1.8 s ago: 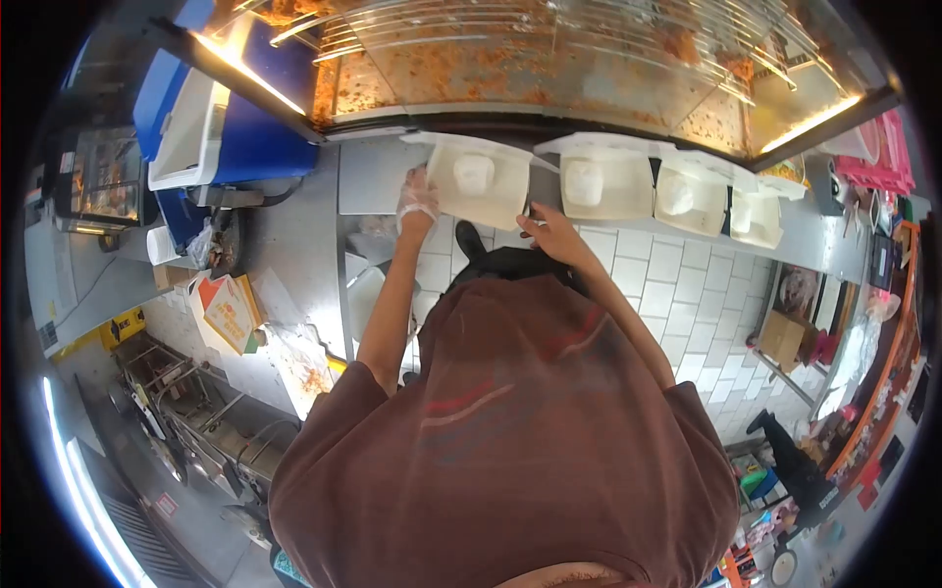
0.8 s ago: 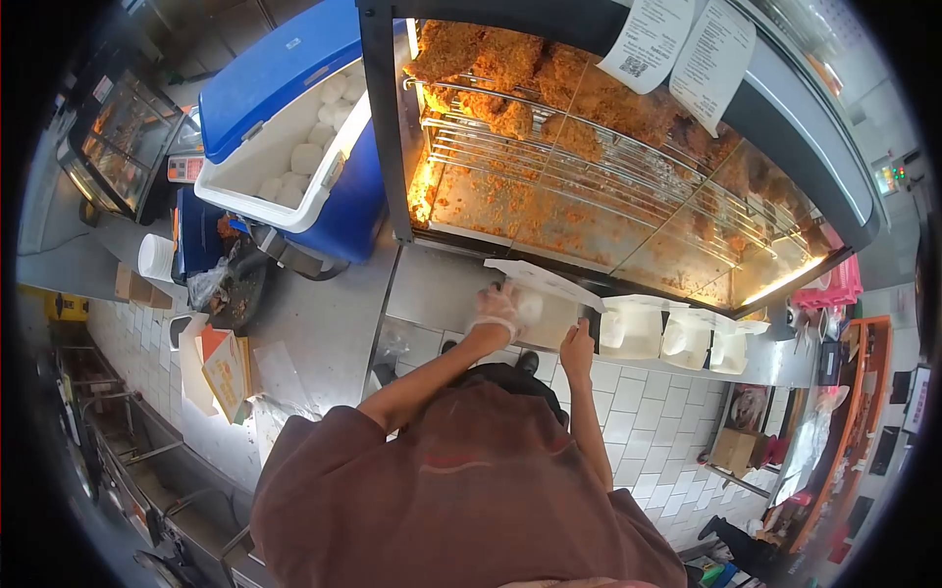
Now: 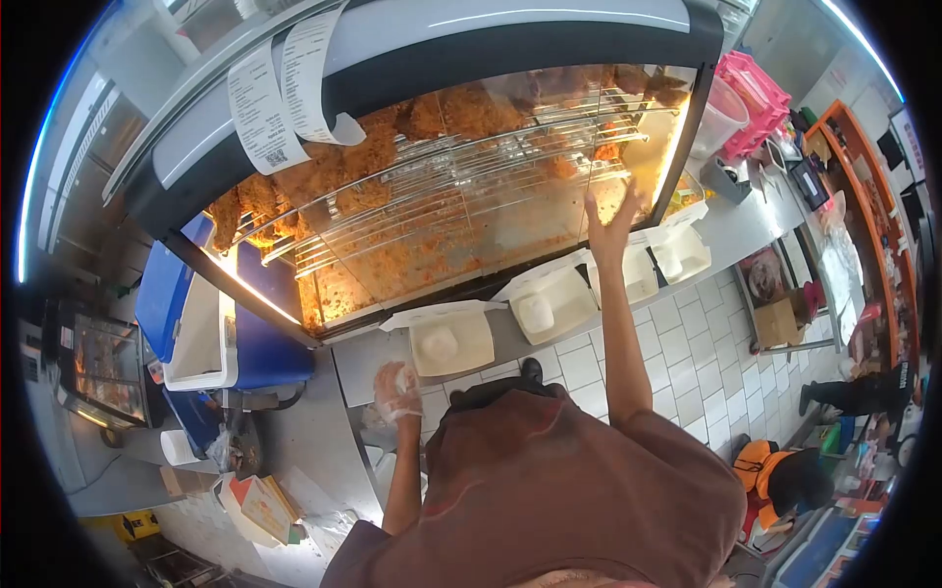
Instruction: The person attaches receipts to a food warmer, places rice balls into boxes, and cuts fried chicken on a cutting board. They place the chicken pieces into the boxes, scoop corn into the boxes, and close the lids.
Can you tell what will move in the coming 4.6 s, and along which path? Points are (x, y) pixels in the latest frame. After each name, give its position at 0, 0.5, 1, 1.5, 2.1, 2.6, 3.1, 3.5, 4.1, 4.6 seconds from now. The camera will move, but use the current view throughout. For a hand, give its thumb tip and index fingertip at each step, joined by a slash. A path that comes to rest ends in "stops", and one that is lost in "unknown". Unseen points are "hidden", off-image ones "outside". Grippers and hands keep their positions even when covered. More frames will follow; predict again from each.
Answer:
sliding glass warmer door: (567, 162) (536, 174) (462, 194) (372, 208) stops
fried chicken fillet: hidden hidden hidden hidden (678, 97) (664, 86) (647, 185) (467, 500) outside (356, 586)
clear plastic bag: (327, 526) (327, 526) (327, 526) (327, 526) (327, 526) (327, 526) (327, 526) (327, 526) (336, 518) (288, 450)
left hand: (414, 369)/(403, 364) (414, 273)/(379, 250) (370, 274)/(327, 265) (460, 277)/(455, 257) (689, 107)/(666, 69) (683, 91)/(671, 67) (643, 210)/(627, 177) (459, 509)/(455, 479) outside/(407, 586) (363, 584)/(352, 579)
right hand: (585, 198)/(632, 184) (522, 206)/(584, 184) (447, 241)/(517, 204) (537, 265)/(539, 244) (630, 334)/(622, 331) (640, 318)/(632, 315) (637, 316)/(627, 314) (545, 386)/(539, 385) (355, 528)/(333, 506) (308, 442)/(308, 424)

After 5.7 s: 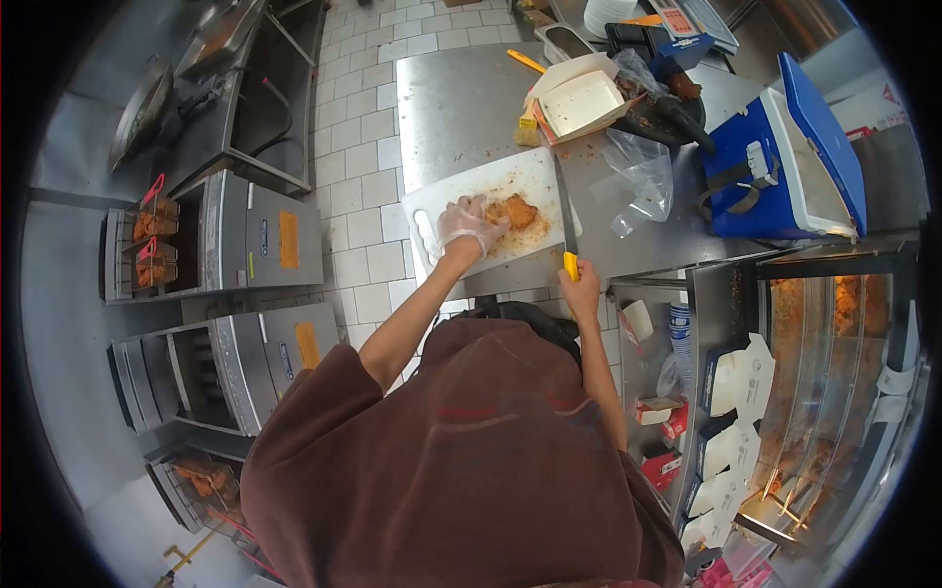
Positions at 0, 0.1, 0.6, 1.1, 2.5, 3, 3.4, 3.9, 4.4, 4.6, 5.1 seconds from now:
yellow-handled knife: (567, 232) (573, 243) (584, 265) (554, 242) (538, 218) (538, 222) (509, 236) (500, 238) (498, 238) (567, 259) (616, 323)
left hand: (506, 221)/(482, 197) (519, 226)/(490, 197) (523, 242)/(499, 193) (516, 227)/(503, 188) (499, 193)/(506, 170) (500, 191)/(510, 170) (471, 208)/(480, 187) (456, 216)/(472, 190) (466, 233)/(462, 191) (485, 250)/(511, 202) (491, 244)/(521, 232)
right hand: (563, 270)/(574, 267) (566, 270)/(573, 269) (581, 292)/(580, 305) (568, 274)/(567, 297) (552, 234)/(560, 260) (554, 237)/(559, 257) (526, 252)/(536, 278) (518, 258)/(527, 280) (529, 271)/(539, 297) (580, 289)/(579, 321) (609, 353)/(591, 375)

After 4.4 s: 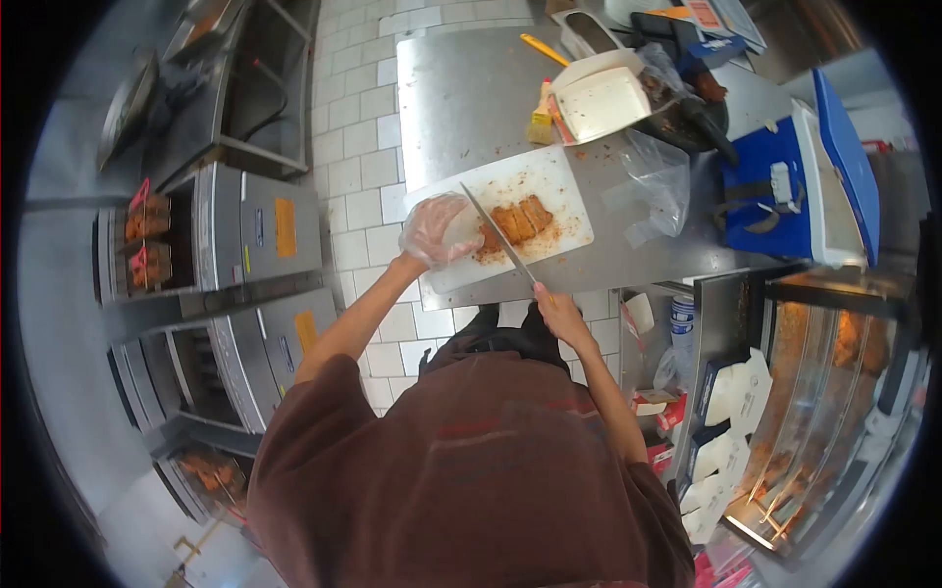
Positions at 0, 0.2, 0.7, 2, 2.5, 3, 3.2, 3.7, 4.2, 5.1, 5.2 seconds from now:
fried chicken fillet: (514, 225) (518, 226) (505, 232) (511, 199) (679, 447) (689, 545) (686, 564) (686, 564) (686, 564) hidden hidden
fried chicken fillet: hidden hidden hidden hidden hidden hidden hidden (790, 527) (790, 527) (502, 232) (504, 231)
yellow-handled knife: (506, 247) (578, 273) (622, 337) (619, 371) (572, 455) (522, 521) (525, 522) (565, 530) (552, 516) (616, 394) (608, 334)
left hand: (473, 244)/(470, 201) (493, 262)/(523, 213) (498, 252)/(530, 241) (523, 224)/(522, 198) (668, 454)/(680, 442) (679, 547)/(687, 536) (699, 555)/(705, 547) (785, 539)/(794, 532) (790, 535)/(788, 528) (484, 234)/(480, 221) (485, 231)/(482, 220)
right hand: (539, 286)/(546, 310) (589, 306)/(585, 336) (613, 367)/(593, 386) (609, 396)/(589, 409) (563, 468)/(543, 467) (518, 522)/(506, 515) (543, 533)/(531, 527) (564, 530)/(554, 524) (558, 524)/(547, 518) (611, 413)/(601, 427) (605, 369)/(593, 386)

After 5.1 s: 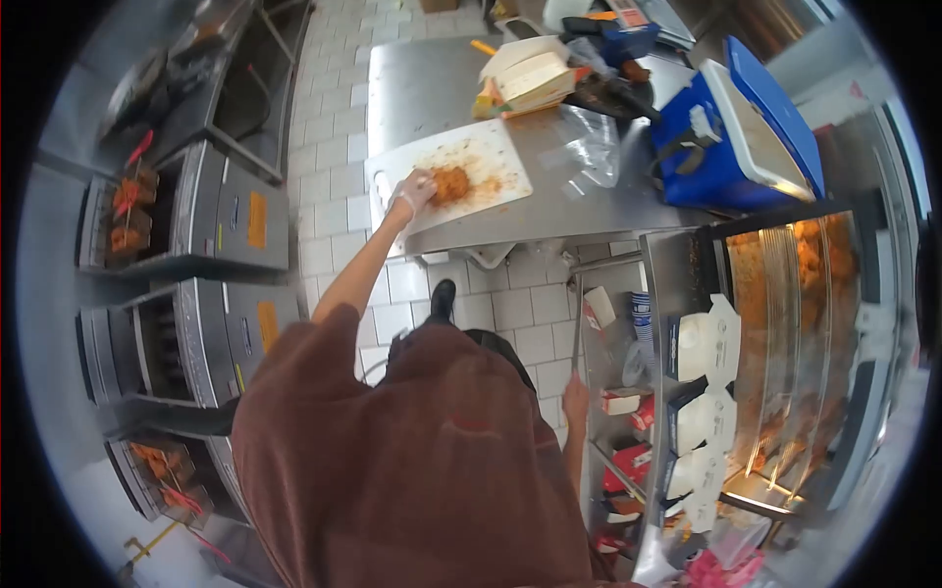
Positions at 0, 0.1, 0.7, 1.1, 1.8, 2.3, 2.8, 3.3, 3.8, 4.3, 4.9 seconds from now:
fried chicken fillet: (447, 184) (449, 183) (448, 182) (448, 182) (448, 182) (448, 182) (448, 182) (448, 182) (459, 184) (448, 188) (536, 229)
yellow-handled knife: (575, 353) (555, 277) (458, 192) (458, 190) (478, 184) (456, 187) (444, 199) (437, 205) (534, 210) (504, 237) (549, 285)
left hand: (431, 183)/(428, 176) (433, 181)/(431, 176) (421, 167)/(445, 150) (422, 167)/(444, 147) (436, 160)/(461, 142) (412, 162)/(435, 138) (399, 183)/(420, 158) (398, 188)/(404, 160) (476, 169)/(440, 158) (465, 195)/(453, 172) (552, 244)/(561, 226)
right hand: (572, 373)/(564, 393) (555, 312)/(547, 334) (466, 208)/(477, 239) (468, 204)/(476, 231) (485, 199)/(494, 227) (474, 202)/(479, 231) (454, 214)/(468, 237) (448, 219)/(463, 240) (553, 248)/(550, 263) (537, 248)/(539, 269) (558, 299)/(543, 322)

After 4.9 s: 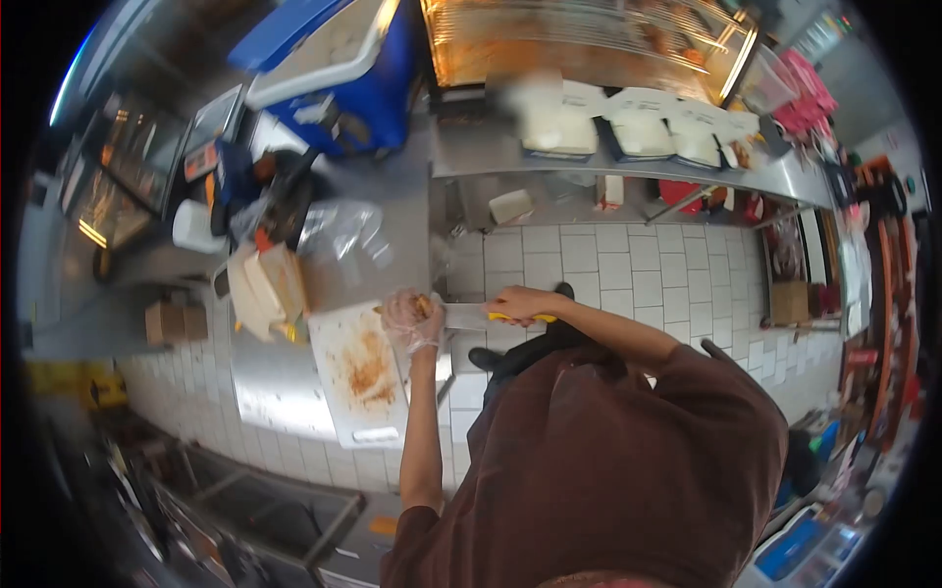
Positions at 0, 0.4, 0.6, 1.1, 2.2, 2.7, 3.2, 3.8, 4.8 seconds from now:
fried chicken fillet: (417, 309) (665, 183) (704, 154) stops
fried chicken fillet: hidden hidden hidden hidden (644, 129) (361, 375) stops
yellow-handled knife: (471, 315) (697, 229) (734, 206) (690, 344) (667, 311) (554, 266) (368, 370) (364, 363) (371, 376)
left hand: (431, 300)/(414, 291) (694, 185)/(697, 168) (727, 163)/(728, 148) (751, 67)/(750, 63) (639, 137)/(636, 114) (369, 380)/(348, 386) (342, 397)/(320, 386) (341, 389)/(330, 362) (347, 403)/(332, 380)
right hand: (485, 308)/(508, 322) (710, 237)/(705, 259) (746, 222)/(737, 240) (680, 364)/(676, 372) (691, 305)/(691, 310) (584, 290)/(590, 281) (387, 363)/(416, 359) (379, 365)/(407, 358) (381, 375)/(406, 366)

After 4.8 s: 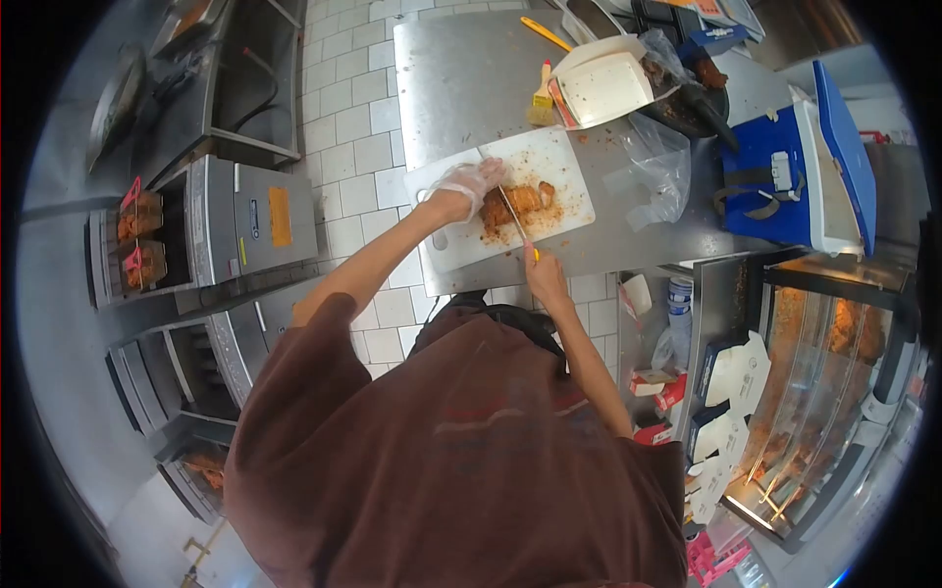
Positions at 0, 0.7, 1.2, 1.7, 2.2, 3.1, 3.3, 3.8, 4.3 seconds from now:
fried chicken fillet: (517, 203) (515, 200) (525, 203) (534, 229) (677, 387) (704, 446) stops
fried chicken fillet: hidden hidden hidden hidden hidden hidden hidden (800, 501) (746, 494)
yellow-handled knife: (517, 220) (559, 239) (592, 299) (550, 270) (656, 435) (576, 458) (566, 460) (520, 431) (550, 449)
left hand: (476, 189)/(502, 168) (506, 203)/(476, 184) (547, 216)/(530, 193) (562, 246)/(565, 233) (680, 414)/(696, 414) (788, 505)/(786, 504) (791, 520)/(795, 508) (796, 512)/(804, 501) (753, 487)/(758, 483)
right hand: (526, 239)/(531, 259) (566, 277)/(562, 298) (612, 327)/(605, 341) (567, 276)/(557, 287) (653, 454)/(638, 449) (560, 468)/(551, 458) (550, 464)/(548, 452) (514, 423)/(507, 418) (539, 452)/(529, 444)

